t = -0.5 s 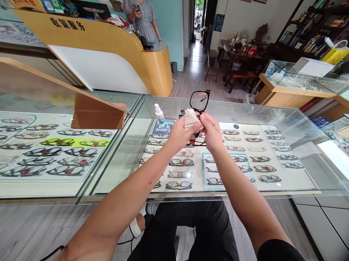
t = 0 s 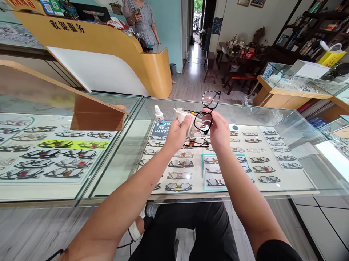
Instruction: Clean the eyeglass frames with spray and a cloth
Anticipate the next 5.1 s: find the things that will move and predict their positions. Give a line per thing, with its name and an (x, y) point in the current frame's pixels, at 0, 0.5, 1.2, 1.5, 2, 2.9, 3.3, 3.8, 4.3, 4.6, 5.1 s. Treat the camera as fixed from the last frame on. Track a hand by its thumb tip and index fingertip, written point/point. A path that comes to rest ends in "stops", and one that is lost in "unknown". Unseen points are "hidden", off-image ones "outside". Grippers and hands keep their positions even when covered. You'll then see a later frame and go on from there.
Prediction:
black-framed eyeglasses: (207, 111) (212, 108) (210, 111) (200, 120) (201, 125) (192, 110) stops
beige cleaning cloth: (184, 119) (150, 108) (138, 120) (134, 124) stops
left hand: (192, 114)/(193, 122) (143, 95)/(150, 108) (145, 111)/(141, 103) (191, 126)/(182, 96) (197, 131)/(188, 106) (187, 116)/(164, 100) (187, 117)/(165, 100) (187, 117)/(167, 100) (188, 117)/(168, 100) (188, 117)/(168, 101) (191, 120)/(166, 102)
right hand: (211, 111)/(202, 113) (215, 110)/(206, 114) (217, 111)/(208, 118) (206, 118)/(200, 129) (209, 120)/(204, 127) (200, 120)/(213, 102) (202, 118)/(217, 97) (202, 118)/(219, 96) (202, 117)/(222, 95) (202, 117)/(221, 95) (204, 118)/(218, 97)

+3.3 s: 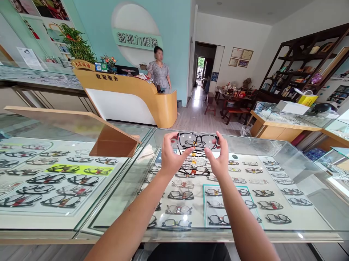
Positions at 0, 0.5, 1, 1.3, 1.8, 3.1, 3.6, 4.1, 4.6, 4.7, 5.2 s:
right hand: (205, 148)/(216, 132) (205, 148)/(218, 132) (205, 147)/(220, 131) (205, 148)/(220, 131) (207, 148)/(217, 132) (207, 148)/(221, 131) (205, 148)/(222, 133) (221, 140)/(215, 136) (222, 139)/(212, 137) (222, 139)/(212, 137) (219, 140)/(214, 143)

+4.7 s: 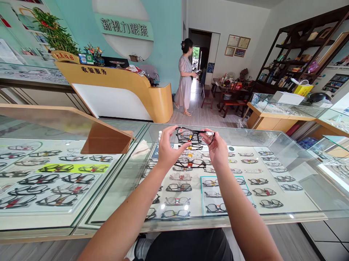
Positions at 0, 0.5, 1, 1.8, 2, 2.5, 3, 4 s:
black-framed eyeglasses: (195, 136) (195, 136) (192, 135) (187, 134) (188, 133) (186, 136) (189, 139) (195, 169)
left hand: (190, 143)/(178, 127) (190, 141)/(177, 126) (187, 140)/(176, 125) (183, 138)/(174, 124) (183, 137)/(175, 126) (183, 133)/(182, 140) (188, 139)/(186, 142) (192, 169)/(192, 170)
right hand: (216, 131)/(206, 130) (213, 133)/(209, 136) (210, 134)/(205, 137) (203, 135)/(199, 140) (203, 134)/(199, 138) (194, 145)/(190, 136) (196, 143)/(193, 138) (223, 133)/(219, 137)

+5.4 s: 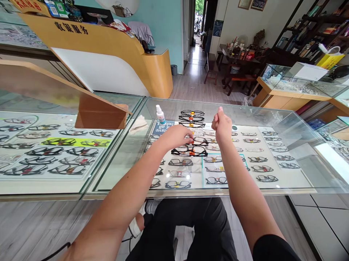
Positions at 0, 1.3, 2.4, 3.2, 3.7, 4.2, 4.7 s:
dark eyeglasses with red accents: (194, 141) (192, 117) (187, 111) (187, 111) (190, 116) (192, 117) (199, 114)
left hand: (192, 140)/(192, 142) (194, 120)/(190, 120) (181, 107)/(177, 109) (186, 114)/(184, 116) (189, 120)/(187, 122) (194, 121)/(191, 121) (168, 108)/(167, 105)
right hand: (220, 104)/(217, 121) (196, 118)/(196, 120) (205, 118)/(206, 123) (199, 118)/(201, 107) (209, 114)/(212, 102) (187, 126)/(187, 121) (195, 118)/(193, 113)

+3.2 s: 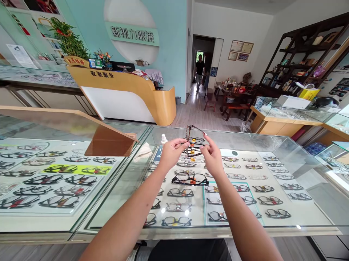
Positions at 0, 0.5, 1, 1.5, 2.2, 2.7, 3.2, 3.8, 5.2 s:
dark eyeglasses with red accents: (191, 141) (193, 144) (195, 146) (202, 143) (208, 139) (195, 144) (192, 149) (203, 141) (204, 142)
small white spray bottle: (164, 141) (164, 141) (164, 141) (164, 141) (168, 136) (173, 145) (179, 148) (185, 151) (166, 141)
left hand: (189, 143)/(187, 144) (192, 148)/(190, 149) (197, 149)/(193, 148) (174, 138)/(173, 134) (175, 138)/(173, 133) (168, 130)/(177, 151) (180, 135)/(181, 154) (188, 141)/(184, 159) (170, 144)/(169, 142)
right hand: (201, 146)/(203, 135) (210, 143)/(212, 131) (190, 154)/(190, 149) (197, 146)/(196, 141) (206, 141)/(200, 139) (196, 146)/(190, 150) (192, 150)/(186, 156) (204, 141)/(197, 143) (205, 141)/(198, 142)

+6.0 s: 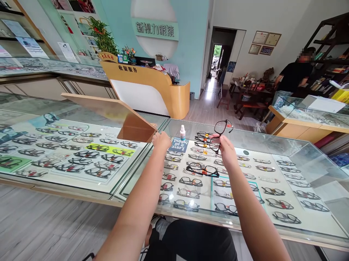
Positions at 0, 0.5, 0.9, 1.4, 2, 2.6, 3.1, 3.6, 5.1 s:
dark eyeglasses with red accents: (218, 136) (220, 136) (217, 136) (209, 140) (205, 142) stops
beige cleaning cloth: (157, 138) (165, 131) (191, 126) (206, 128) (207, 131) (208, 132) (208, 132) (205, 134) (210, 133)
left hand: (170, 141)/(166, 135) (161, 127)/(158, 125) (183, 121)/(177, 122) (201, 131)/(197, 132) (206, 133)/(199, 134) (206, 137)/(202, 138) (207, 136)/(203, 137) (202, 129)/(202, 138) (204, 131)/(203, 135)
right hand: (220, 136)/(213, 137) (221, 135)/(214, 136) (218, 136)/(210, 138) (210, 139)/(204, 143) (206, 142)/(200, 147) (205, 142)/(200, 147) (204, 143)/(199, 149) (203, 146)/(199, 151) (206, 142)/(201, 149)

